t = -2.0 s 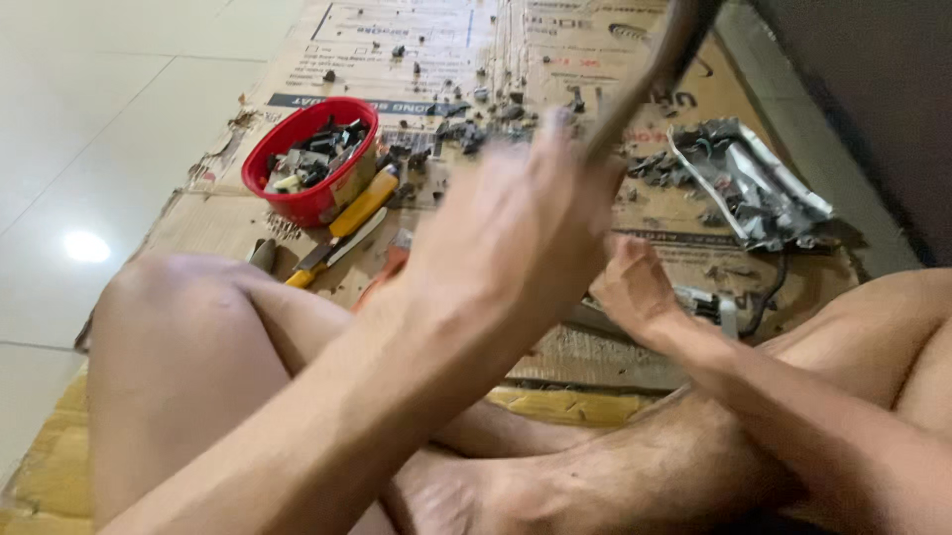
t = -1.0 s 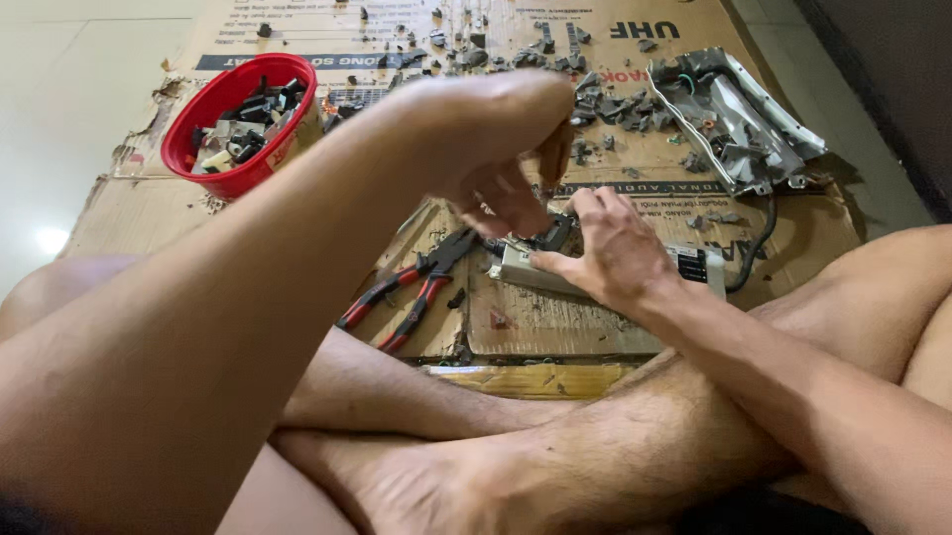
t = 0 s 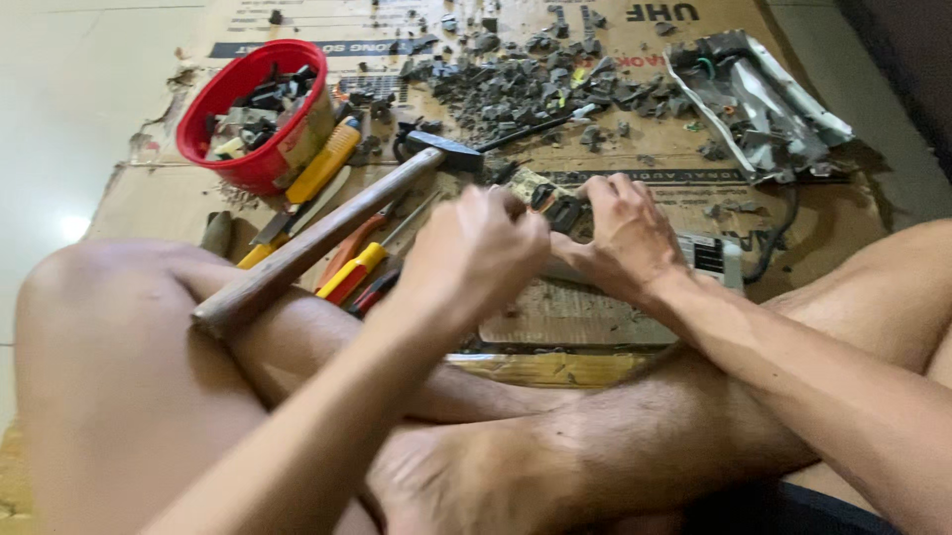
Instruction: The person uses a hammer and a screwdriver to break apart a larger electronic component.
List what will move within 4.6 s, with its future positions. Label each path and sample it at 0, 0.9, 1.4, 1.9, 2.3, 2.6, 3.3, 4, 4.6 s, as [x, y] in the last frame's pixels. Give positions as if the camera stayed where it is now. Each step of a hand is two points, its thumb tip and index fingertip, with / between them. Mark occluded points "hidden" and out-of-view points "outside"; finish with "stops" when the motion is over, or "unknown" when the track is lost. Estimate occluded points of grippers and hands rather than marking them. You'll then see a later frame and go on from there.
amber-handled screwdriver: [521, 213] [551, 231] [566, 240] [536, 219] [508, 248] [505, 249] [513, 249] [521, 241] [512, 243]
left hand: [542, 231]/[534, 234] [561, 181]/[539, 203] [612, 267]/[591, 254] [541, 227]/[538, 229] [505, 270]/[505, 261] [498, 265]/[501, 252] [498, 268]/[503, 254] [524, 234]/[533, 243] [504, 243]/[502, 264]
right hand: [552, 242]/[579, 204] [553, 240]/[579, 203] [595, 215]/[582, 204] [561, 248]/[576, 199] [538, 242]/[577, 204] [532, 223]/[567, 196] [538, 221]/[574, 201] stops

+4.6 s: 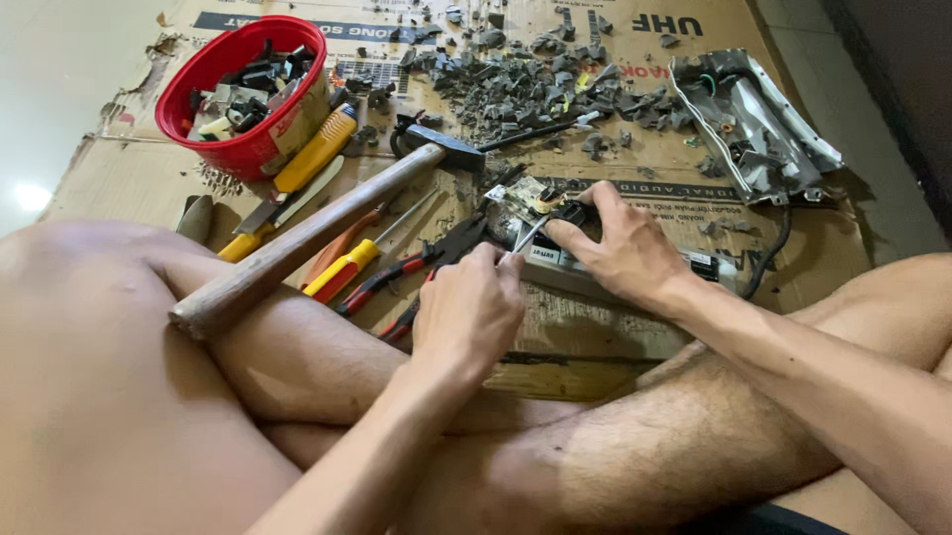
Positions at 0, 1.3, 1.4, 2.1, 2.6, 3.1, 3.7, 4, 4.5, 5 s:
amber-handled screwdriver: [515, 251] [519, 226] [511, 236] [526, 239] hidden hidden [566, 234] [561, 234] [552, 233] [514, 268]
circuit board with transformer: [562, 214] [565, 211] [561, 213] [562, 222] [564, 217] [549, 209] [564, 223] [587, 243] [565, 230] [566, 234]
left hand: [515, 254]/[507, 274] [525, 222]/[512, 265] [515, 240]/[500, 281] [515, 231]/[509, 237] [557, 189]/[547, 200] [615, 252]/[582, 240] [573, 278]/[550, 238] [559, 229]/[544, 240] [538, 281]/[540, 228] [514, 278]/[490, 259]
right hand: [550, 227]/[581, 209] [552, 231]/[582, 210] [547, 237]/[580, 212] [546, 241]/[580, 214] [543, 237]/[580, 214] [547, 258]/[568, 236] [566, 243]/[574, 209] [557, 243]/[569, 216] [571, 243]/[573, 212] [557, 245]/[582, 219]

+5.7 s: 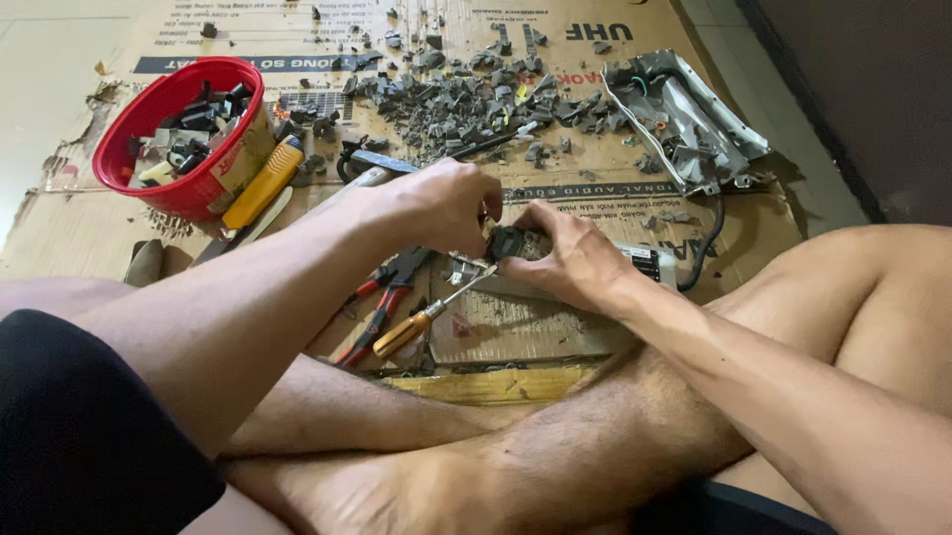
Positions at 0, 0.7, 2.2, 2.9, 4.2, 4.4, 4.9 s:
wooden-handled hammer: [324, 213] [324, 213] [324, 213] [324, 213] [324, 213] [324, 213] [254, 217]
circuit board with transformer: [513, 242] [511, 238] [506, 238] [508, 241] [503, 235] [499, 235] [492, 236]
left hand: [477, 250]/[495, 222] [473, 243]/[480, 217] [473, 237]/[480, 218] [485, 214]/[477, 213] [460, 226]/[482, 210] [449, 225]/[459, 213] [299, 222]/[299, 211]
right hand: [504, 263]/[515, 233] [500, 262]/[516, 229] [500, 263]/[512, 231] [501, 258]/[515, 228] [503, 253]/[517, 225] [495, 252]/[515, 227] [487, 256]/[515, 230]

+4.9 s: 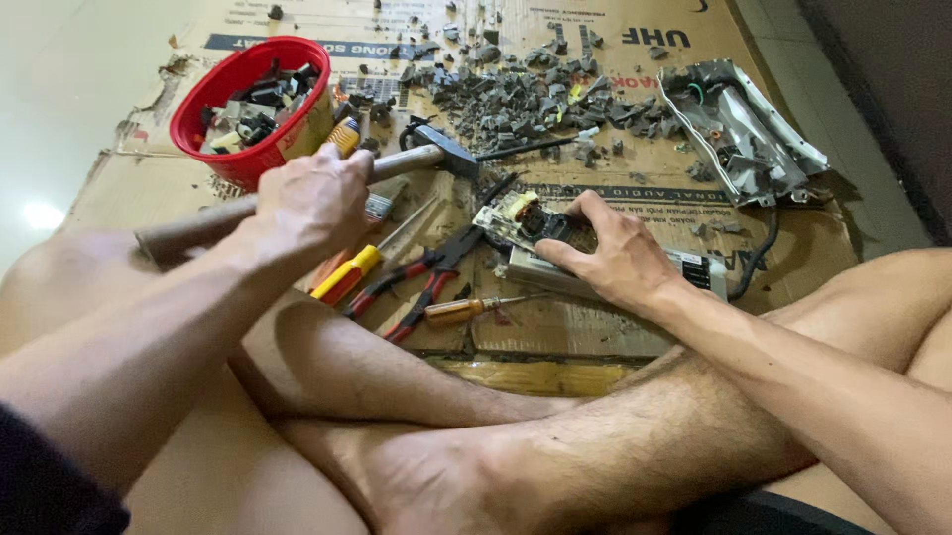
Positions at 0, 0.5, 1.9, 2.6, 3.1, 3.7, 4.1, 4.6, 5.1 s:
wooden-handled hammer: [324, 190] [304, 180] [304, 180] [310, 178] [304, 172] stops
amber-handled screwdriver: [480, 306] [475, 311] [583, 157] [598, 160] [499, 290] [493, 258] [516, 213] hidden hidden
left hand: [357, 202]/[356, 191] [462, 326]/[462, 309] [501, 256]/[501, 265] [356, 192]/[344, 173] [510, 252]/[501, 268] [488, 264]/[490, 257] [511, 212]/[511, 218] [530, 174]/[509, 173] [561, 164]/[544, 174]
right hand: [541, 247]/[568, 225] [536, 230]/[563, 203] [544, 176]/[554, 208] [556, 172]/[564, 199] [495, 260]/[509, 264] [555, 265]/[563, 216] [559, 238]/[583, 226] [572, 242]/[559, 213] [564, 245]/[559, 214]

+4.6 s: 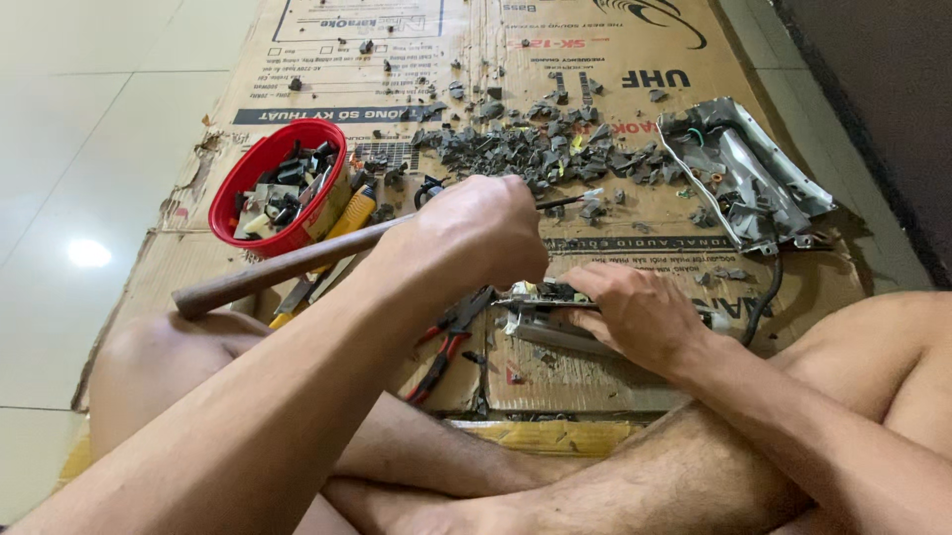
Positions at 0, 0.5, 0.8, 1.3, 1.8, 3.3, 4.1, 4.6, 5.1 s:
amber-handled screwdriver: hidden hidden hidden hidden [543, 259] [662, 225] [626, 224] [612, 213] [604, 222]
circuit board with transformer: [559, 296] [564, 300] [564, 298] [560, 293] [544, 299] [586, 327] [572, 280] [566, 271] [564, 278]
left hand: [528, 268]/[510, 263] [555, 266]/[541, 269] [539, 265]/[527, 274] [570, 229]/[558, 246] [528, 103]/[523, 178] [530, 284]/[541, 288] [524, 275]/[532, 270] [519, 271]/[533, 265] [516, 278]/[532, 266]
right hand: [575, 311]/[562, 283] [568, 314]/[562, 284] [572, 312]/[564, 284] [539, 301]/[559, 275] [534, 294]/[549, 302] [605, 243]/[599, 256] [583, 248]/[596, 263] [572, 242]/[588, 257] [571, 253]/[581, 263]

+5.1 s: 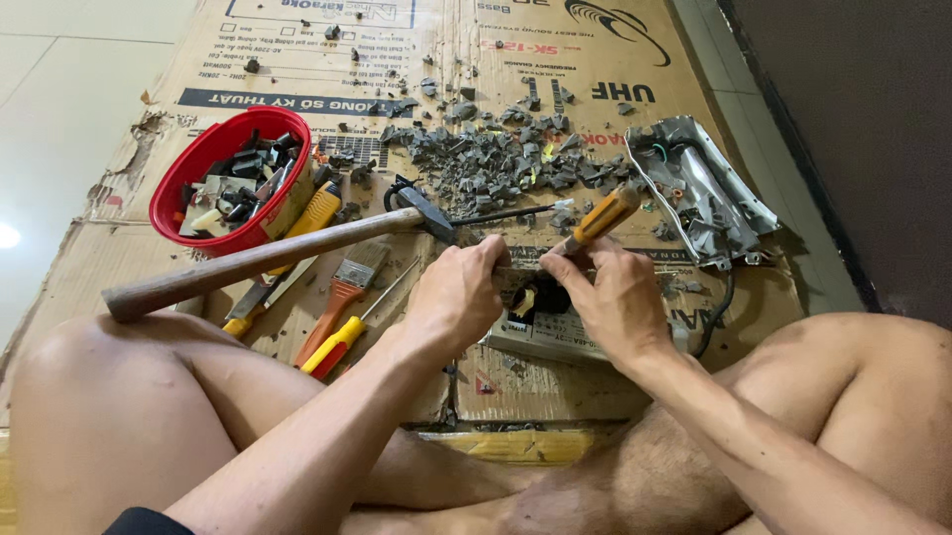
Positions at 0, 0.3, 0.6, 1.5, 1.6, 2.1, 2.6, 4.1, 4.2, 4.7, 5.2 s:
wooden-handled hammer: [286, 253] [287, 252] [294, 255] [570, 283] [594, 247] [585, 261] [565, 237] [588, 250] [647, 212] [421, 226] hidden
amber-handled screwdriver: [582, 236] [579, 241] [577, 245] [573, 256] [573, 252] [573, 232] [568, 233] [584, 250] [582, 255] [569, 281] hidden
circuit board with transformer: [538, 288] [539, 293] [542, 298] hidden hidden hidden hidden hidden hidden [555, 307] [542, 319]
left hand: [491, 287]/[506, 275] [417, 251]/[411, 224] [347, 243]/[331, 234] [578, 294]/[534, 353] [603, 267]/[558, 322] [597, 262]/[553, 314] [571, 256]/[540, 301] [590, 268]/[552, 322] [621, 273]/[582, 317] [448, 246]/[418, 272] [639, 222]/[590, 250]
right hand: [549, 266]/[557, 275] [549, 268]/[556, 277] [549, 263]/[558, 272] [554, 264]/[553, 266] [558, 265]/[559, 282] [552, 269]/[558, 294] [553, 265]/[555, 277] [562, 273]/[563, 284] [567, 270]/[567, 288] [570, 304]/[580, 313] [549, 299]/[562, 309]

